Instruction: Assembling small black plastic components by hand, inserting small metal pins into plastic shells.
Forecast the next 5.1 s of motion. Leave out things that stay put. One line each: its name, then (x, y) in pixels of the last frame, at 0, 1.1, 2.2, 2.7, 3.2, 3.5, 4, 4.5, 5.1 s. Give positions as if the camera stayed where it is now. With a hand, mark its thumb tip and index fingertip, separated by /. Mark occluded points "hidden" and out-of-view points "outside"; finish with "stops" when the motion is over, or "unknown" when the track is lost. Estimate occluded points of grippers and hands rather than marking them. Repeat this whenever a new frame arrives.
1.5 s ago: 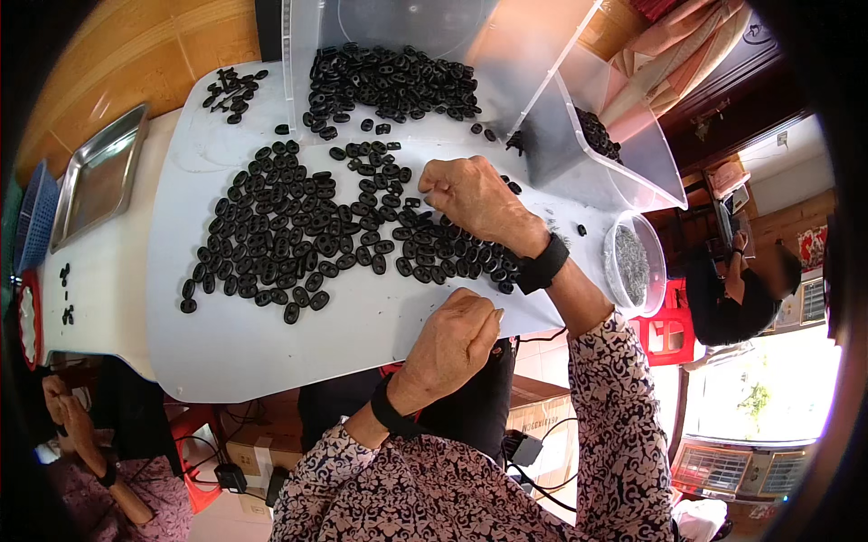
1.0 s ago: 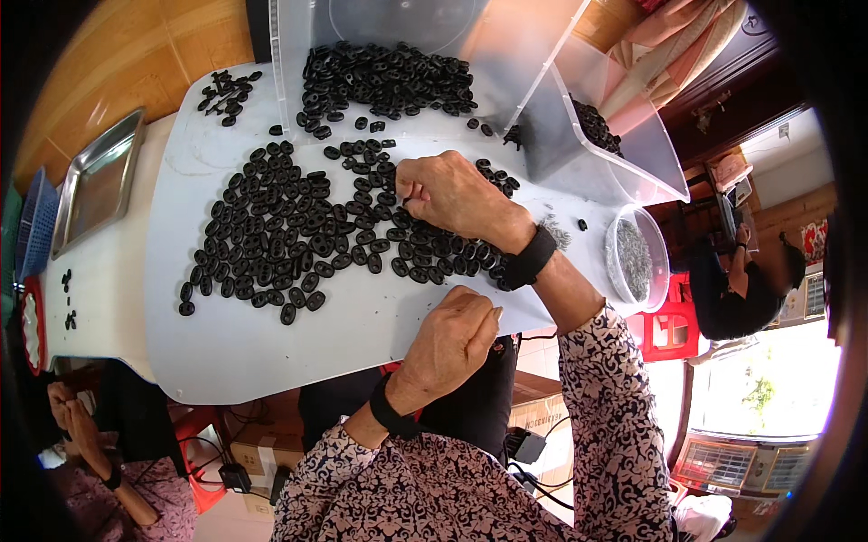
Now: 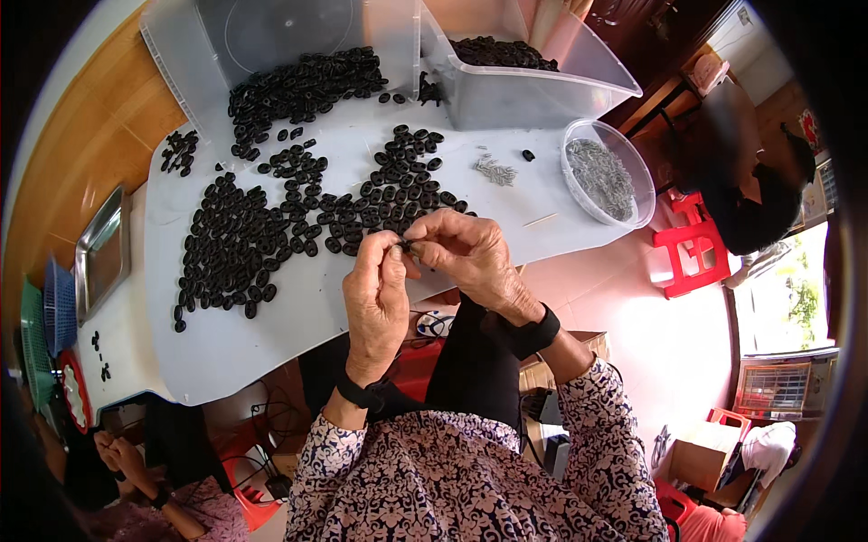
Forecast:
small black plastic insert: (406, 244) (425, 267) (430, 268) (431, 268) (423, 265) stops
left hand: (397, 251)/(399, 241) (418, 272)/(420, 262) (423, 273)/(424, 265) (424, 274)/(425, 266) (419, 269)/(420, 264) stops
right hand: (418, 251)/(411, 240) (499, 143)/(495, 139) (441, 174)/(439, 175) (442, 173)/(435, 174) (437, 213)/(431, 206) (444, 255)/(439, 249) (435, 253)/(429, 233) (430, 250)/(431, 253) (430, 248)/(433, 253)

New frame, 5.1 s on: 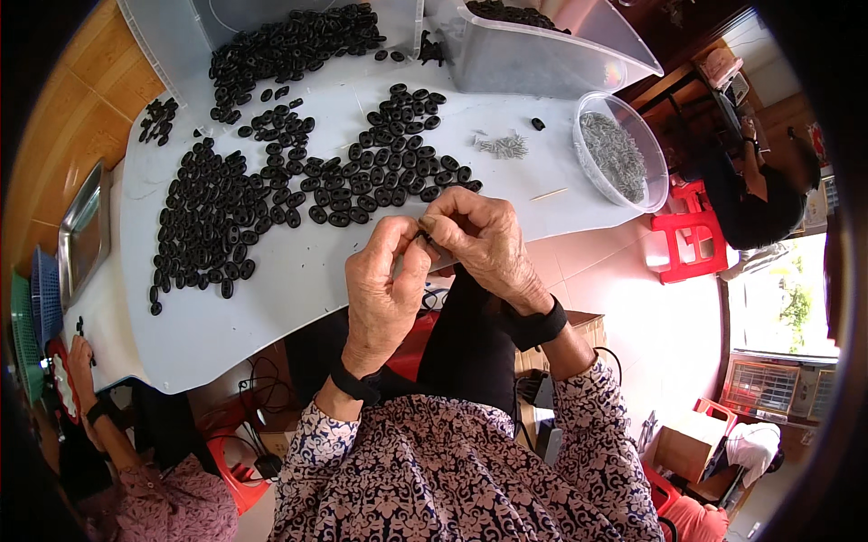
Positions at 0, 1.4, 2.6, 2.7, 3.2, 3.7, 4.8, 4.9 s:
black oval plastic shell: (339, 220) (332, 214) (414, 228) (418, 229) (417, 234) (403, 218) (418, 217) (416, 220)
left hand: (421, 241)/(422, 236) (352, 237)/(355, 207) (410, 241)/(408, 226) (411, 236)/(412, 223) (407, 233)/(412, 228) (392, 219)/(390, 205) (407, 219)/(408, 213) (408, 219)/(407, 220)
right hand: (427, 219)/(429, 225) (419, 237)/(425, 233) (426, 230)/(429, 222) (427, 231)/(429, 224) (429, 232)/(428, 226) (425, 240)/(421, 221) (429, 232)/(423, 203) (428, 234)/(420, 205)

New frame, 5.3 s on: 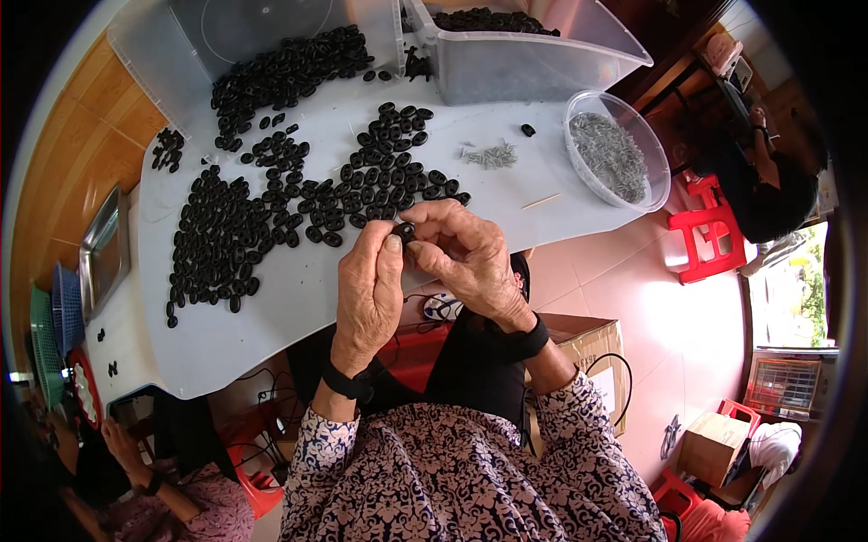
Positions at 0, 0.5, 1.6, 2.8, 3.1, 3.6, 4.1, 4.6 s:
black oval plastic shell: (403, 232) (403, 237) (408, 249) (417, 229) outside hidden hidden hidden
left hand: (395, 234)/(396, 240) (390, 231)/(389, 247) (394, 239)/(394, 250) (397, 241)/(400, 252) (397, 261)/(394, 271) (404, 270)/(398, 277) (410, 274)/(402, 284) (385, 263)/(388, 276)
right hand: (418, 250)/(408, 219) (405, 261)/(403, 220) (404, 267)/(408, 236) (425, 229)/(420, 212) (506, 0)/outside (345, 180)/(333, 180) (320, 173)/(312, 170) (341, 187)/(324, 180)

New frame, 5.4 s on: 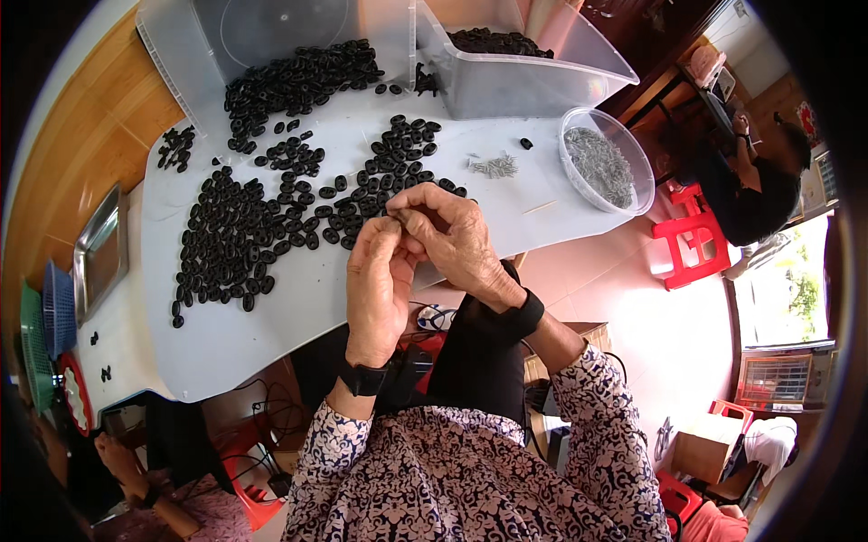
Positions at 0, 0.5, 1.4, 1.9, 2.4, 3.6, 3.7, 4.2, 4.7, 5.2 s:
small black plastic insert: (397, 217) (456, 271) (429, 249) (431, 245) (430, 257) stops
left hand: (391, 227)/(403, 231) (377, 239)/(392, 247) (427, 248)/(425, 252) (424, 249)/(426, 250) (421, 257)/(422, 267) (422, 263)/(422, 261) (422, 265)/(422, 262) (415, 263)/(417, 260) (421, 261)/(421, 259) (426, 261)/(424, 257)
right hand: (409, 217)/(399, 211) (462, 279)/(458, 258) (440, 251)/(429, 243) (441, 242)/(435, 233) (451, 221)/(447, 218) (485, 154)/(481, 149) (479, 156)/(480, 152) (466, 200)/(457, 192) (448, 245)/(445, 238) (448, 247)/(442, 229)

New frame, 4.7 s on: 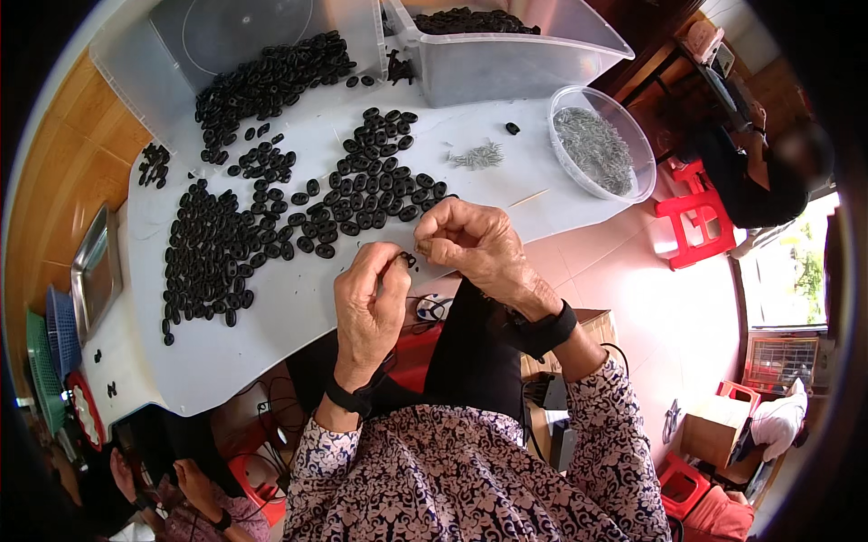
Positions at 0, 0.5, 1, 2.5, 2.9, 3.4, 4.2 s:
black oval plastic shell: (325, 251) (325, 251) (325, 251) (325, 251) (329, 249) (341, 256) (377, 254)
left hand: (397, 265)/(398, 262) (403, 265)/(401, 260) (409, 269)/(409, 260) (394, 259)/(399, 252) (339, 268)/(328, 245) (348, 268)/(331, 242) (367, 253)/(372, 256)
right hand: (425, 246)/(421, 239) (425, 248)/(417, 229) (427, 255)/(418, 236) (406, 251)/(413, 248) (410, 247)/(417, 241) (407, 250)/(413, 245) (402, 266)/(394, 249)

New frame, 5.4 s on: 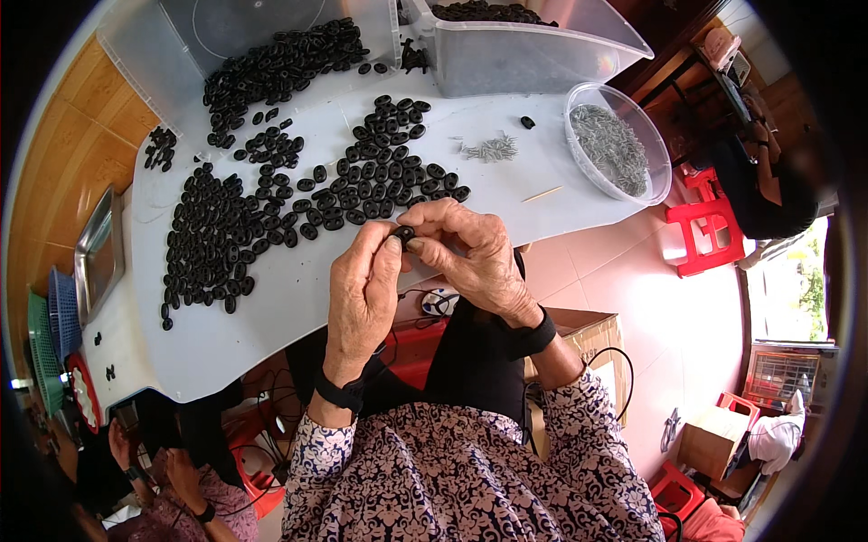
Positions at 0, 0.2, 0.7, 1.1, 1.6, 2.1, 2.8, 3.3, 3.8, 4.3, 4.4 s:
black oval plastic shell: (403, 234) (404, 237) (409, 246) (411, 252) (410, 247) (409, 247) (479, 41) hidden hidden hidden hidden
left hand: (397, 239)/(402, 236) (394, 237)/(397, 242) (392, 239)/(394, 249) (396, 240)/(399, 245) (394, 238)/(395, 243) (395, 245)/(395, 245) (380, 237)/(392, 256) (394, 250)/(392, 261) (404, 256)/(398, 268) stops
right hand: (417, 246)/(406, 222) (418, 247)/(406, 223) (402, 272)/(404, 230) (406, 271)/(413, 242) (405, 265)/(418, 240) (404, 262)/(417, 241) (489, 53)/(487, 40) (334, 144)/(325, 136) (338, 146)/(340, 146) (391, 126)/(382, 129) (394, 139)/(384, 137)

